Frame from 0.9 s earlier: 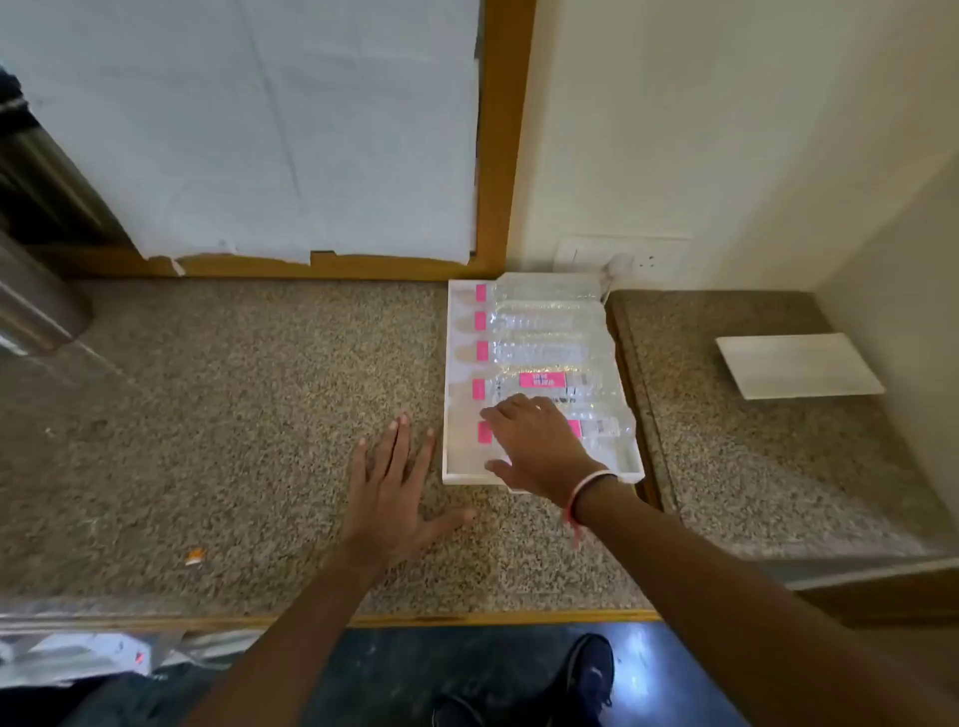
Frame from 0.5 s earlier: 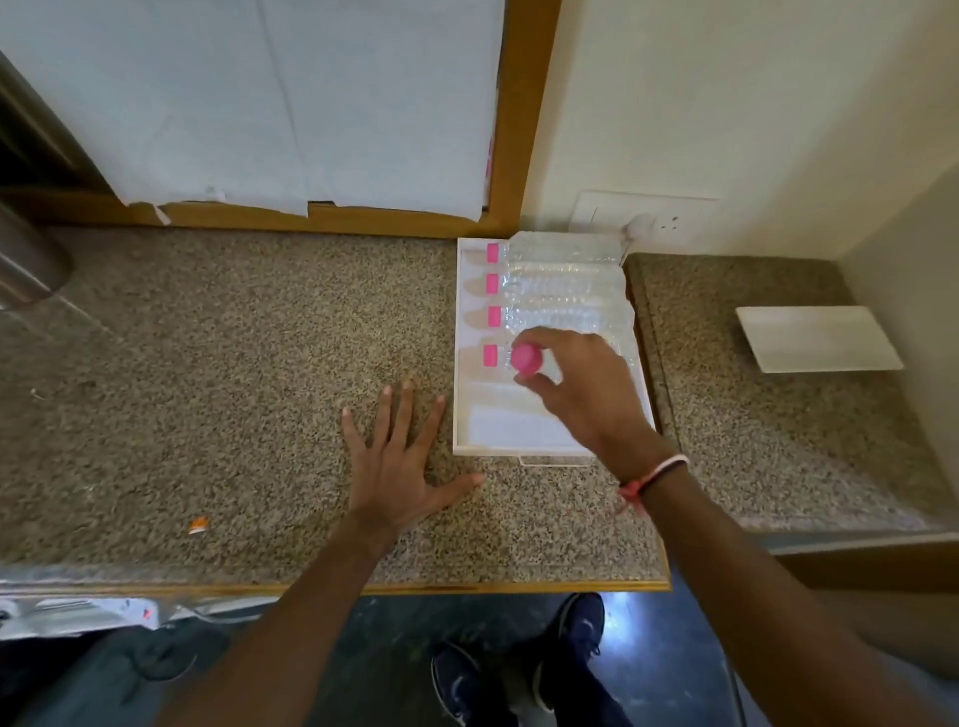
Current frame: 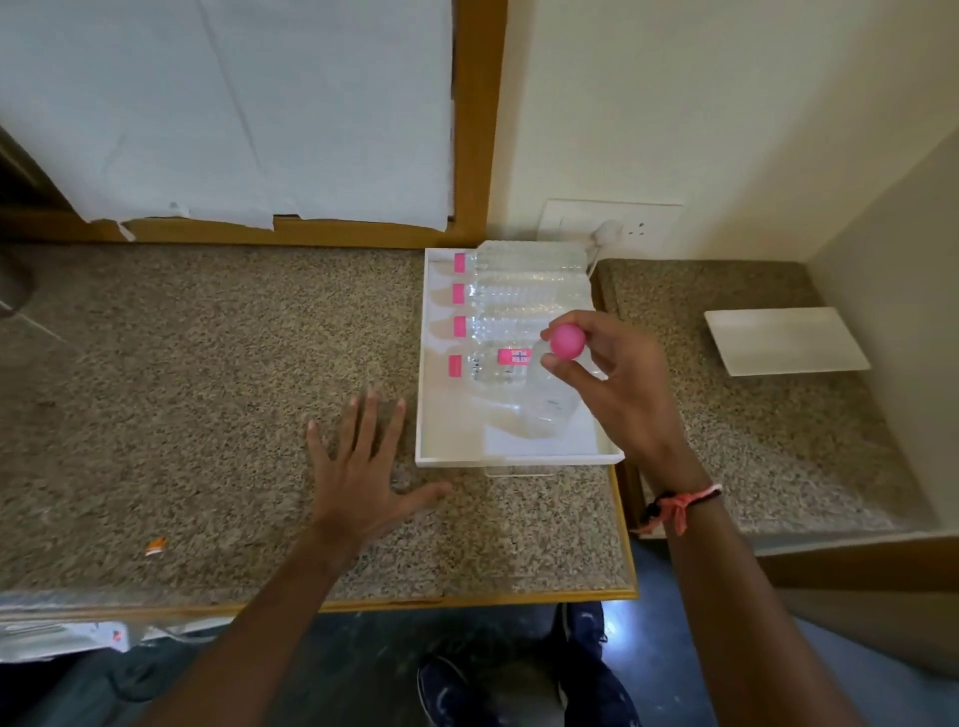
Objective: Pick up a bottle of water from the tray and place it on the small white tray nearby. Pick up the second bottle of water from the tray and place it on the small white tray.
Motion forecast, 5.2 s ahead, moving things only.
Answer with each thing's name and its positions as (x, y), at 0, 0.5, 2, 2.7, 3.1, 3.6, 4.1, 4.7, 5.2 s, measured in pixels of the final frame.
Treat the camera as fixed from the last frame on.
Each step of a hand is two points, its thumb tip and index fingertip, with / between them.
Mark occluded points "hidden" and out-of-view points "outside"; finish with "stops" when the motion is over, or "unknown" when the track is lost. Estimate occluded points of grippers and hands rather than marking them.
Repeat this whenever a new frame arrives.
clear water bottle with pink cap: (548, 384) (692, 328) (795, 309) stops
clear water bottle with pink cap: (517, 363) (517, 363) (517, 363) (517, 363) (519, 363) (513, 356) (528, 370) (687, 282) (946, 180)
left hand: (445, 487)/(400, 408) (657, 422)/(596, 336) (757, 382)/(695, 319) (560, 414)/(498, 323) (441, 491)/(389, 410) (439, 482)/(389, 406) (441, 483)/(390, 409) (591, 406)/(522, 315) (773, 371)/(695, 294)
right hand: (543, 355)/(550, 334) (753, 289)/(753, 254) (840, 272)/(848, 237) (697, 265)/(697, 238) (492, 372)/(490, 333) (485, 353)/(491, 327) (522, 346)/(531, 317) (731, 240)/(738, 214) outside

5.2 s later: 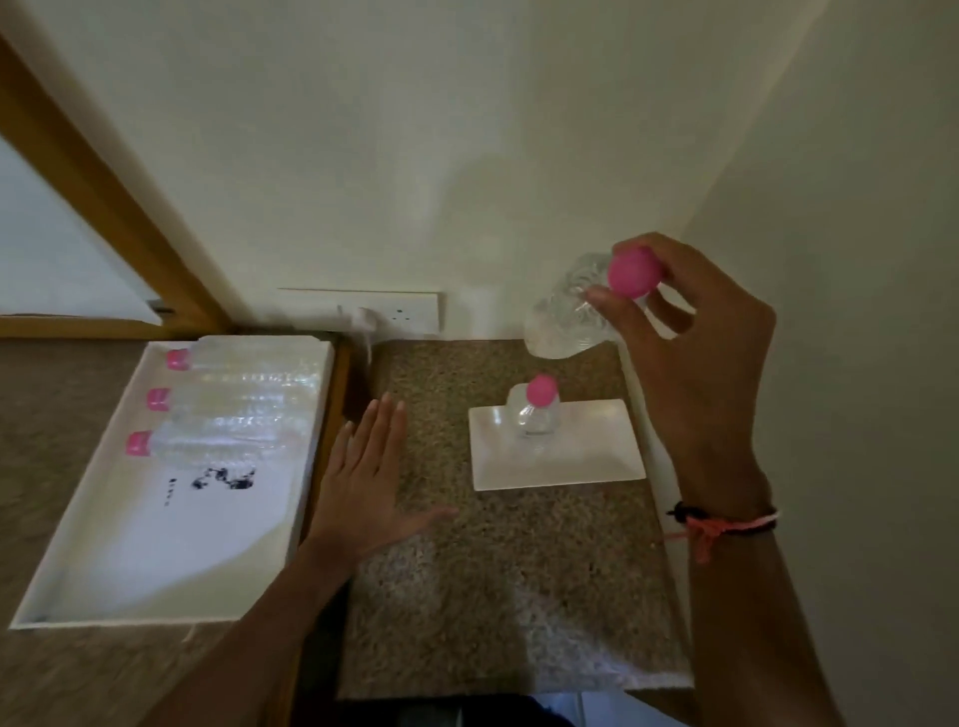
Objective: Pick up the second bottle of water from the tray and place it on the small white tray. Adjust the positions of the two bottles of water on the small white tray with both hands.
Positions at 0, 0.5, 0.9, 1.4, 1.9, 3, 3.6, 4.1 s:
clear water bottle with pink cap: (532, 414) (532, 414) (532, 414) (532, 414) (532, 414) (532, 414) (461, 450) (441, 450)
clear water bottle with pink cap: (581, 306) (610, 405) (601, 421) (600, 419) (598, 419) (598, 419) (530, 455) (558, 444)
small white rectangular tray: (554, 445) (554, 445) (554, 445) (554, 445) (554, 445) (505, 469) (500, 463) (500, 463)
left hand: (457, 509)/(399, 406) (489, 523)/(439, 442) (488, 524)/(437, 449) (488, 524)/(437, 449) (459, 442)/(444, 426) (426, 464)/(427, 434) (479, 494)/(461, 429) (459, 491)/(441, 431)
right hand: (593, 282)/(619, 250) (610, 396)/(623, 362) (599, 412)/(610, 378) (599, 409)/(612, 375) (690, 343)/(647, 344) (610, 412)/(567, 429) (499, 493)/(532, 426) (523, 484)/(540, 434)

